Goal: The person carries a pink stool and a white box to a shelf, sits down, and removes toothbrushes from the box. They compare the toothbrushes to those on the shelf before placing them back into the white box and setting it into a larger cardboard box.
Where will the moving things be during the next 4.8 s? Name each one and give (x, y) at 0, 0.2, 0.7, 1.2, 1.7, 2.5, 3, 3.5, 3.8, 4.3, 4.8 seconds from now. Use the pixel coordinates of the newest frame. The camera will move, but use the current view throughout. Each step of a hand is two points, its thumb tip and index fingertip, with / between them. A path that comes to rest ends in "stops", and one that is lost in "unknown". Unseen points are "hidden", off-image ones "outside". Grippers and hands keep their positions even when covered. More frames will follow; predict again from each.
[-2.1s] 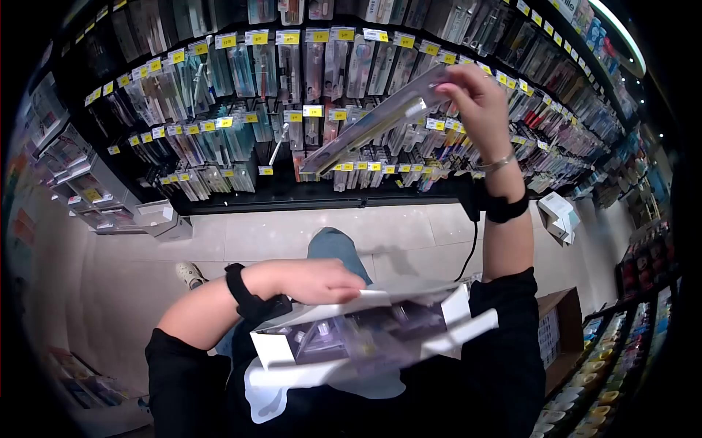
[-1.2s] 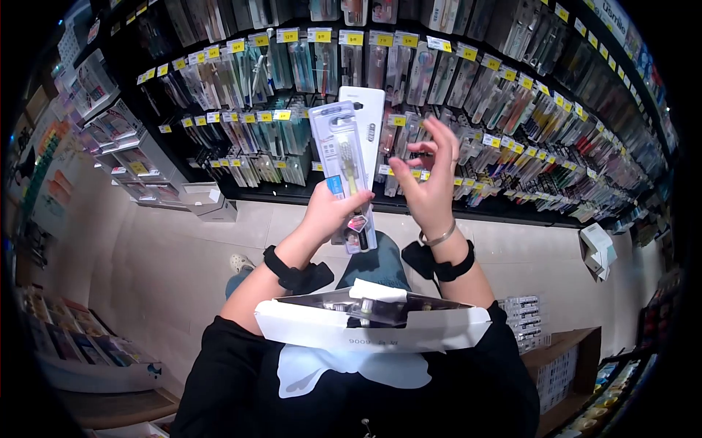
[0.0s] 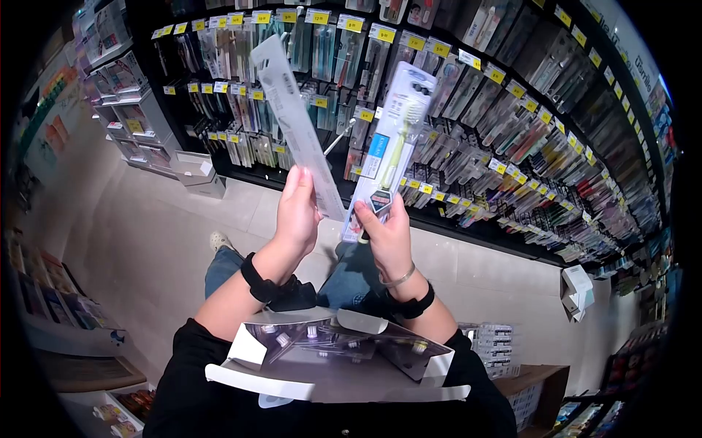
packaged green toothbrush: (393, 148) (396, 149) (403, 151) (381, 152) (385, 151) (412, 146) (409, 148) (403, 147) (383, 157) (382, 148) (433, 143)
packaged lilac toothbrush: (296, 129) (284, 133) (336, 138) (338, 135) (320, 132) (321, 140) (320, 142) (311, 140) (301, 133) (331, 130) (396, 121)
white toothbrush box: (340, 357) (341, 359) (340, 364) (342, 367) (342, 363) (337, 359) (336, 359) (335, 358) (342, 362) (357, 362) (381, 326)
left hand: (300, 164)/(317, 156) (297, 168)/(299, 155) (337, 197)/(335, 165) (347, 215)/(326, 170) (320, 208)/(306, 162) (309, 191)/(313, 178) (308, 190)/(313, 178) (320, 198)/(299, 167) (323, 212)/(302, 172) (345, 207)/(327, 167) (397, 196)/(387, 159)
right hand: (359, 205)/(366, 190) (362, 208)/(370, 191) (367, 212)/(375, 194) (353, 211)/(359, 199) (364, 210)/(386, 196) (404, 199)/(375, 176) (404, 198)/(371, 176) (400, 199)/(373, 172) (347, 216)/(355, 187) (362, 214)/(376, 195) (409, 192)/(422, 175)

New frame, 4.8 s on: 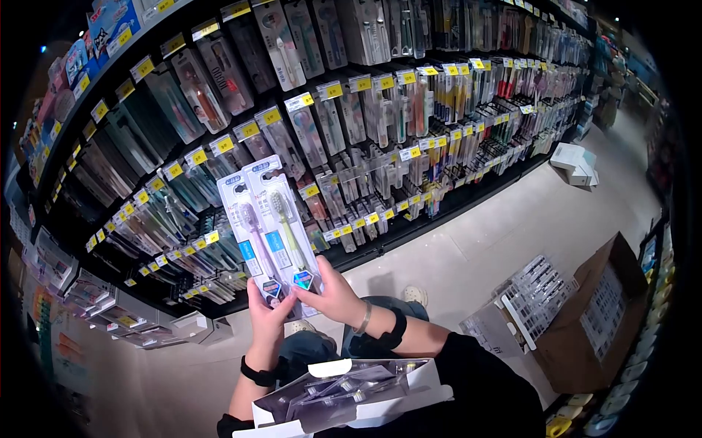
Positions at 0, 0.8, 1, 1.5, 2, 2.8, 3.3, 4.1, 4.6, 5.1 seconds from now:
packaged green toothbrush: (287, 235) (448, 221) (480, 230) (522, 237) (489, 230) (494, 228) (414, 180) (372, 170) (343, 212) (337, 214)
packaged lilac toothbrush: (251, 241) (411, 217) (444, 223) (489, 230) (454, 223) (462, 224) (371, 186) (322, 183) (312, 231) (307, 233)
white toothbrush box: (348, 399) (416, 388) (428, 397) (440, 399) (439, 388) (438, 390) (425, 399) (399, 397) (392, 407) (387, 407)
left hand: (294, 296)/(269, 272) (425, 275)/(412, 251) (452, 283)/(442, 257) (485, 289)/(477, 260) (458, 281)/(448, 253) (464, 284)/(455, 255) (415, 238)/(397, 212) (372, 238)/(342, 226) (359, 260)/(337, 248) (353, 261)/(332, 248)
right hand: (295, 291)/(301, 265) (432, 271)/(443, 254) (458, 280)/(469, 266) (492, 285)/(502, 274) (467, 277)/(475, 265) (468, 278)/(478, 269) (426, 300)/(409, 279) (350, 333)/(345, 312) (372, 331)/(373, 327) (405, 330)/(407, 320)

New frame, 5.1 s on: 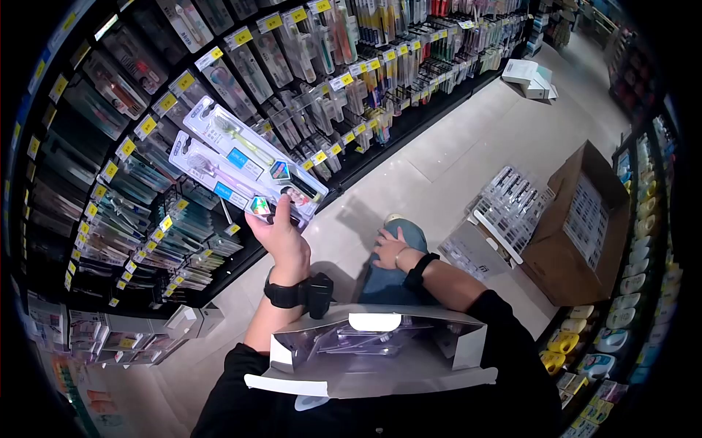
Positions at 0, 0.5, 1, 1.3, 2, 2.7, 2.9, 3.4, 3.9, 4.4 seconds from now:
packaged green toothbrush: (254, 152) (265, 148) (273, 146) (283, 150) (271, 143) (244, 153) (226, 158) (174, 195) (136, 256) (145, 242)
packaged lilac toothbrush: (228, 182) (234, 176) (239, 171) (241, 166) (236, 169) (217, 184) (209, 184) (155, 220) (122, 285) (134, 271)
white toothbrush box: (375, 353) (377, 354) (375, 350) (375, 348) (388, 330) (328, 329) (295, 318) (249, 322) (245, 364) (270, 370)
left hand: (283, 198)/(260, 191) (292, 198)/(265, 188) (297, 199)/(270, 186) (297, 200)/(272, 185) (289, 208)/(266, 198) (256, 215)/(238, 206) (244, 217)/(227, 208) (188, 246)/(174, 243) (162, 305)/(145, 304) (181, 300)/(160, 297)
right hand: (376, 264)/(376, 253) (376, 264)/(377, 253) (376, 264)/(376, 253) (376, 263)/(375, 253) (374, 264)/(372, 253) (282, 178)/(271, 189) (244, 211)/(244, 199) (191, 243)/(195, 228) (166, 300)/(166, 285) (179, 295)/(180, 280)

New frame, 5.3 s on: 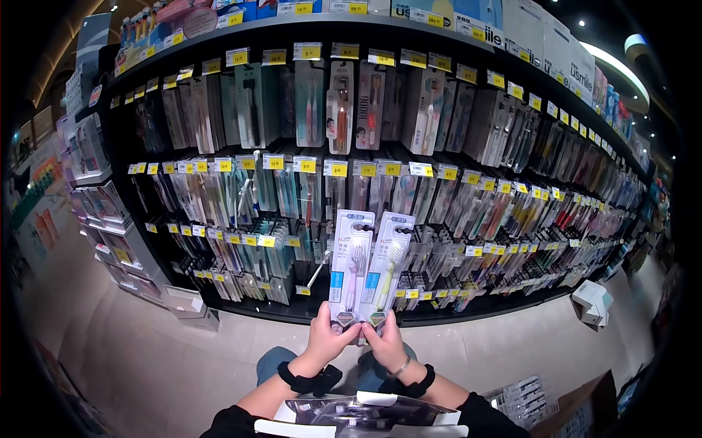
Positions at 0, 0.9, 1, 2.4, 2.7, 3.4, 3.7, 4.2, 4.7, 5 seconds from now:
packaged green toothbrush: (385, 274) (380, 276) (378, 277) (375, 279) (375, 278) (365, 282) (359, 282) stops
packaged lilac toothbrush: (350, 275) (342, 276) (341, 277) (338, 277) (338, 276) (337, 279) (331, 280) (335, 280) (330, 280) (330, 282)
left hand: (358, 326)/(343, 306) (354, 324)/(339, 310) (352, 325)/(336, 310) (350, 324)/(336, 309) (350, 324)/(336, 309) (347, 319)/(334, 306) (340, 319)/(329, 307) (344, 320)/(331, 307) (341, 321)/(328, 308) (340, 322)/(326, 310)
right hand: (364, 324)/(372, 313) (361, 327)/(368, 319) (358, 327)/(367, 319) (356, 329)/(365, 320) (356, 328)/(366, 320) (352, 324)/(362, 318) (346, 324)/(358, 318) stops

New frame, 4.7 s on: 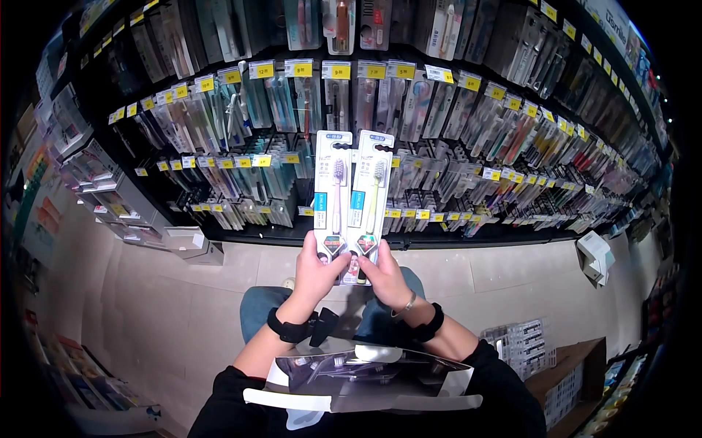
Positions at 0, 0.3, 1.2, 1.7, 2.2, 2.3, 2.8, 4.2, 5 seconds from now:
packaged green toothbrush: (369, 203) (369, 205) (409, 207) (399, 207) (384, 211) (384, 208) (372, 205) (330, 250) (330, 252)
packaged lilac toothbrush: (332, 203) (332, 205) (337, 211) (339, 211) (335, 211) (332, 210) (327, 207) (315, 265) (315, 267)
white toothbrush box: (367, 380) (366, 382) (371, 388) (371, 385) (367, 383) (366, 382) (361, 371) (363, 332) (360, 336)
left hand: (347, 254)/(331, 237) (346, 254)/(329, 239) (349, 264)/(338, 243) (348, 260)/(340, 241) (345, 258)/(337, 245) (343, 258)/(335, 245) (338, 250)/(329, 239) (322, 286)/(324, 284) (321, 288)/(323, 285)
right hand: (359, 258)/(362, 243) (358, 260)/(363, 246) (431, 232)/(388, 232) (425, 232)/(379, 239) (412, 231)/(365, 229) (410, 232)/(365, 230) (399, 228)/(356, 232) (333, 283)/(338, 276) (333, 282)/(339, 276)

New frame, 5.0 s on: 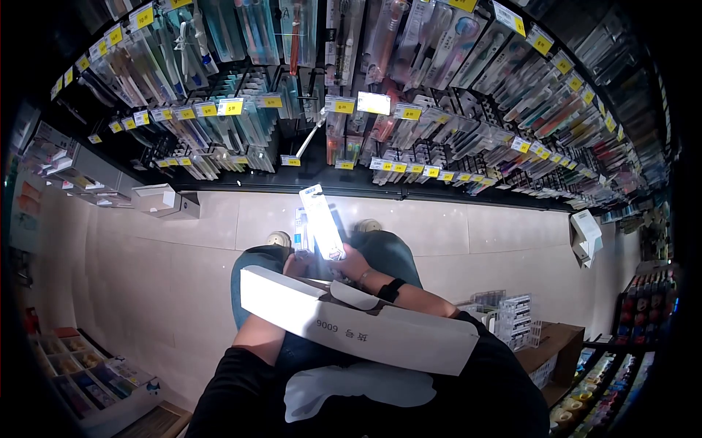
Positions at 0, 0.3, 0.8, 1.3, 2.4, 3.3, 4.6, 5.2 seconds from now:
packaged green toothbrush: (322, 223) (322, 224) (317, 208) (279, 361) (377, 217) (382, 160) (392, 157) (373, 141)
packaged lilac toothbrush: (303, 232) (301, 233) (285, 189) (155, 59) (325, 170) (325, 155) (341, 146) (343, 140)
white toothbrush box: (356, 321) (356, 321) (345, 311) (328, 424) (324, 308) (309, 271) (319, 276) (321, 264)
left hand: (310, 258)/(312, 253) (311, 259)/(313, 254) (299, 216)/(292, 207) (178, 210)/(152, 156) (328, 213)/(309, 203) (327, 183)/(306, 186) (344, 175)/(326, 167) (345, 171)/(332, 165)
right hand: (327, 263)/(333, 253) (325, 264)/(331, 252) (323, 271)/(323, 246) (342, 411)/(316, 378) (374, 261)/(363, 250) (381, 194)/(378, 181) (388, 183)/(387, 174) (365, 163)/(362, 156)

